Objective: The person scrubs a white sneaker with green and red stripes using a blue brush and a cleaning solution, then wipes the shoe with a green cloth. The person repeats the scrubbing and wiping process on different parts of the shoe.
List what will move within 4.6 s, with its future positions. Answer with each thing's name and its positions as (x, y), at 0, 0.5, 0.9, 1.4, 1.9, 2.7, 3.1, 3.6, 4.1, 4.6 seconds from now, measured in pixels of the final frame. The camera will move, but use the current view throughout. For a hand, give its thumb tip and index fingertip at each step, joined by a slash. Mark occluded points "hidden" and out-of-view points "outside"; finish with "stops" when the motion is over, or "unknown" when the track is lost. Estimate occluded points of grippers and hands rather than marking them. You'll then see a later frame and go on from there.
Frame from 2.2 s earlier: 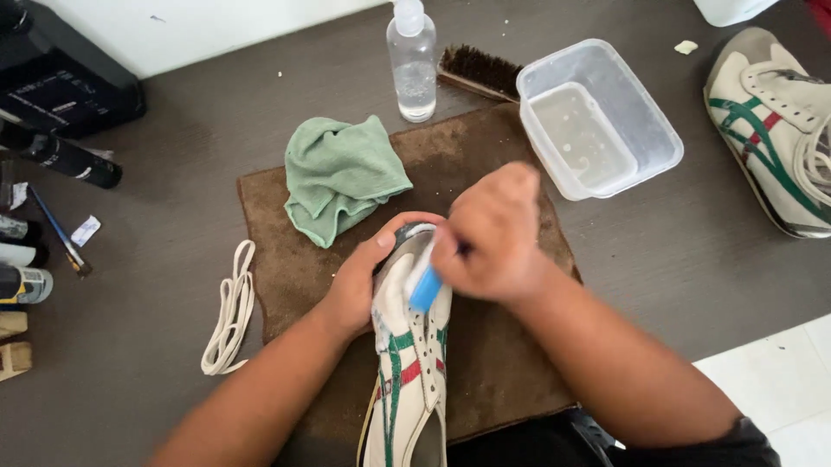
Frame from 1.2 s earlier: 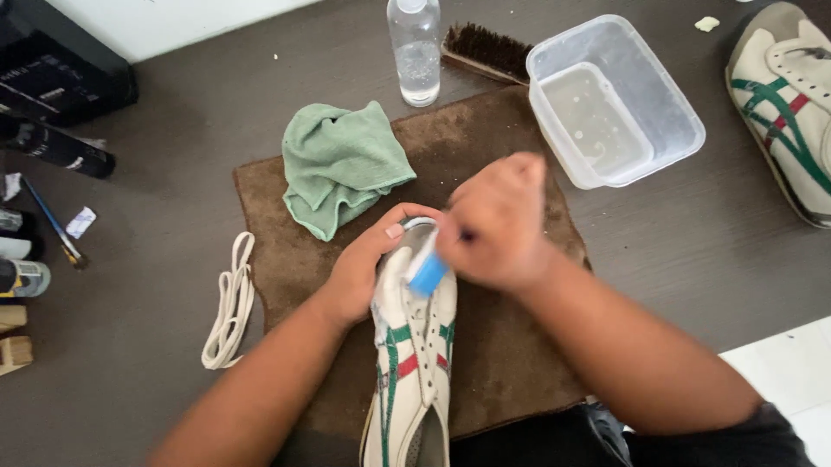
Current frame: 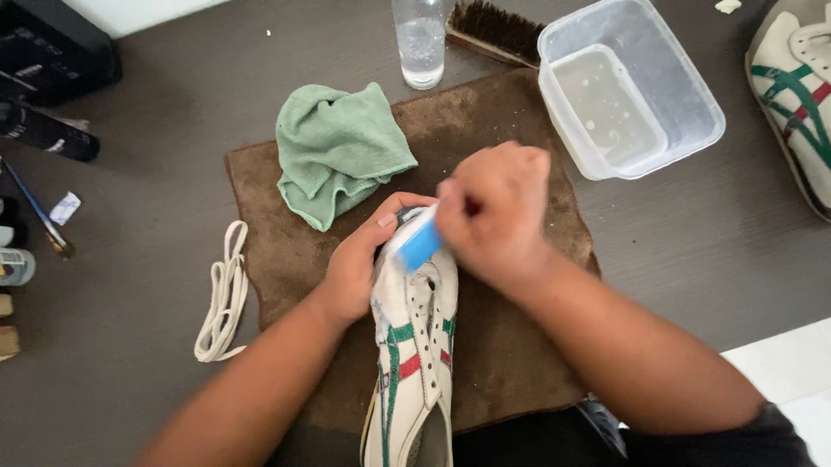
blue scrub brush with red handle: (422, 243) (400, 246) (427, 237) (394, 258) (488, 174) (452, 224) (437, 227) (436, 226) (419, 231) (453, 221)
left hand: (393, 217)/(428, 202) (391, 212)/(429, 195) (391, 216)/(431, 194) (396, 214)/(433, 194) (385, 217)/(437, 204) (372, 206)/(424, 194) (382, 205)/(430, 197) (366, 204)/(419, 192) (377, 206)/(421, 197) (365, 203)/(411, 191)
right hand: (449, 183)/(464, 205) (438, 184)/(450, 205) (448, 181)/(457, 201) (429, 189)/(441, 210) (507, 143)/(493, 193) (430, 245)/(475, 224) (425, 242)/(475, 229) (419, 244)/(473, 231) (408, 247)/(462, 234) (428, 240)/(483, 229)

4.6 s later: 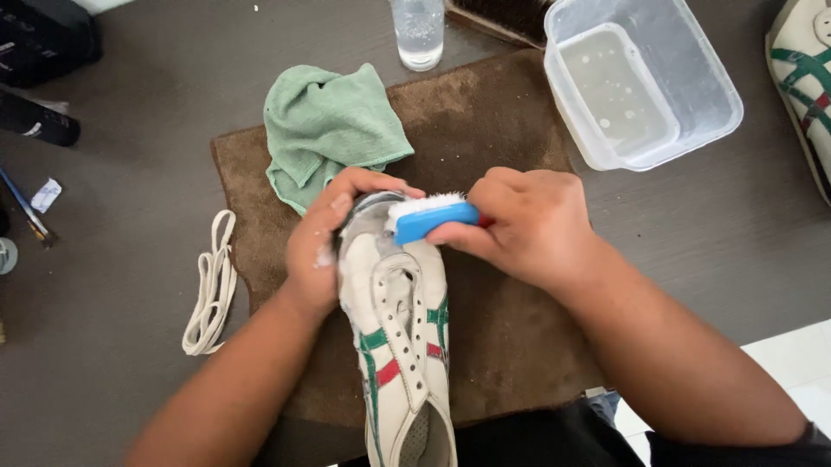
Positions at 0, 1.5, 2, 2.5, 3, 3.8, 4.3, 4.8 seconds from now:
white sneaker with green and red stripes: (400, 340) (406, 336) (396, 332) (409, 332) (383, 340) (372, 333) (377, 328) (384, 330)
blue scrub brush with red handle: (448, 218) (458, 205) (464, 142) (416, 171) (363, 181) stops
green cloth: (331, 132) (331, 132) (331, 132) (331, 132) (324, 135) (393, 197) (434, 199) (499, 195)
left hand: (356, 196)/(406, 182) (357, 201)/(406, 190) (359, 200)/(431, 187) (367, 205)/(420, 196) (308, 205)/(430, 200) (284, 215)/(412, 169) (305, 246)/(414, 189) (304, 222)/(418, 189)
right hand: (423, 235)/(481, 223) (428, 224)/(488, 222) (475, 160)/(499, 157) (455, 179)/(469, 148) (360, 151)/(315, 74) (375, 279)/(343, 208) (454, 248)/(422, 229) (500, 223)/(490, 172)

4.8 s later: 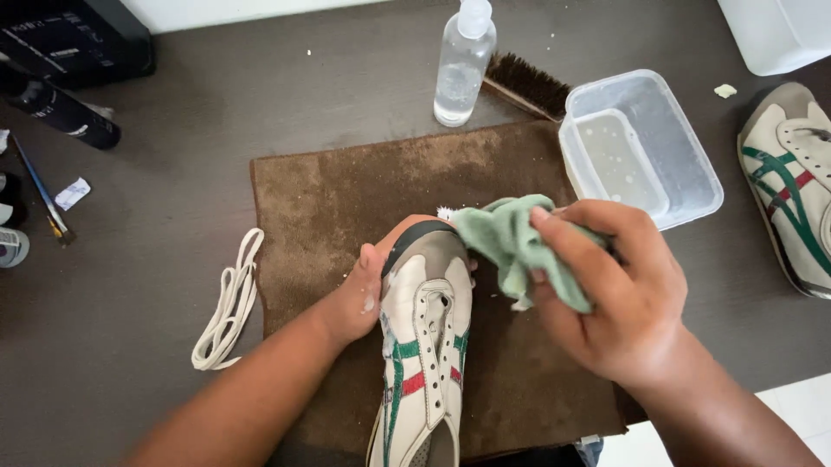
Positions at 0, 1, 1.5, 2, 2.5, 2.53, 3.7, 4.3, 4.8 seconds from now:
white sneaker with green and red stripes: (423, 355) (422, 364) (416, 380) (411, 424) (416, 399) (416, 394) (388, 443) (428, 384) (395, 464)
green cloth: (525, 244) (456, 242) (432, 275) (421, 284) (417, 257) (420, 245) (460, 288) (459, 191) (384, 332)
left hand: (368, 250)/(457, 231) (371, 237)/(462, 231) (372, 236)/(466, 263) (398, 225)/(465, 221) (424, 227)/(461, 240) (423, 231)/(459, 244) (436, 262)/(444, 281) (419, 295)/(473, 257) (418, 288)/(444, 266)
right hand: (532, 269)/(531, 224) (444, 263)/(437, 248) (458, 330)/(433, 294) (417, 383)/(377, 358) (432, 343)/(408, 332) (432, 326)/(410, 316) (381, 454)/(393, 449) (456, 180)/(438, 161) (375, 414)/(409, 397)

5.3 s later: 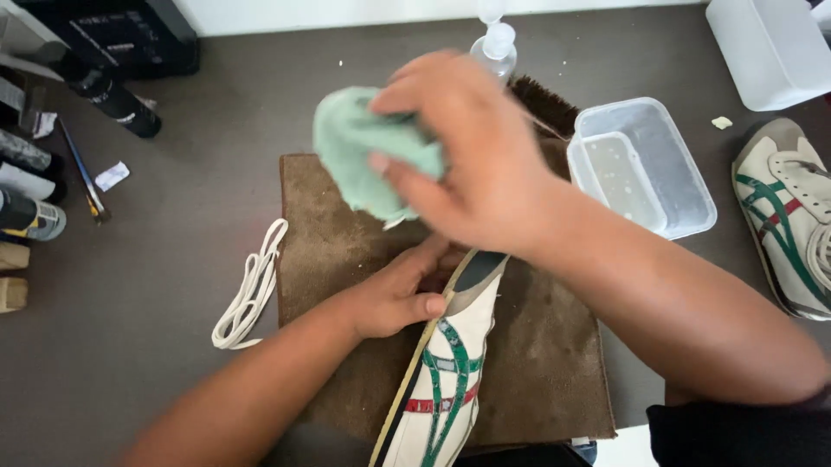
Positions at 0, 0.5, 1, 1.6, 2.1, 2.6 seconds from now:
white sneaker with green and red stripes: (444, 366) (430, 335) (429, 338) (423, 343) (419, 333) (414, 354)
blue scrub brush with red handle: (510, 237) (510, 237) (506, 232) (540, 217) (516, 268) (529, 273)
green cloth: (371, 152) (394, 200) stops
left hand: (441, 301)/(482, 238) (432, 260)/(473, 233) (440, 263)/(477, 231) (456, 242)/(476, 225) (451, 238)/(481, 265) (445, 257)/(486, 253)
right hand: (379, 158)/(382, 117) (531, 192)/(519, 174) (521, 250)/(521, 228) (549, 240)/(561, 223) (513, 265)/(543, 256) (542, 211)/(562, 239)

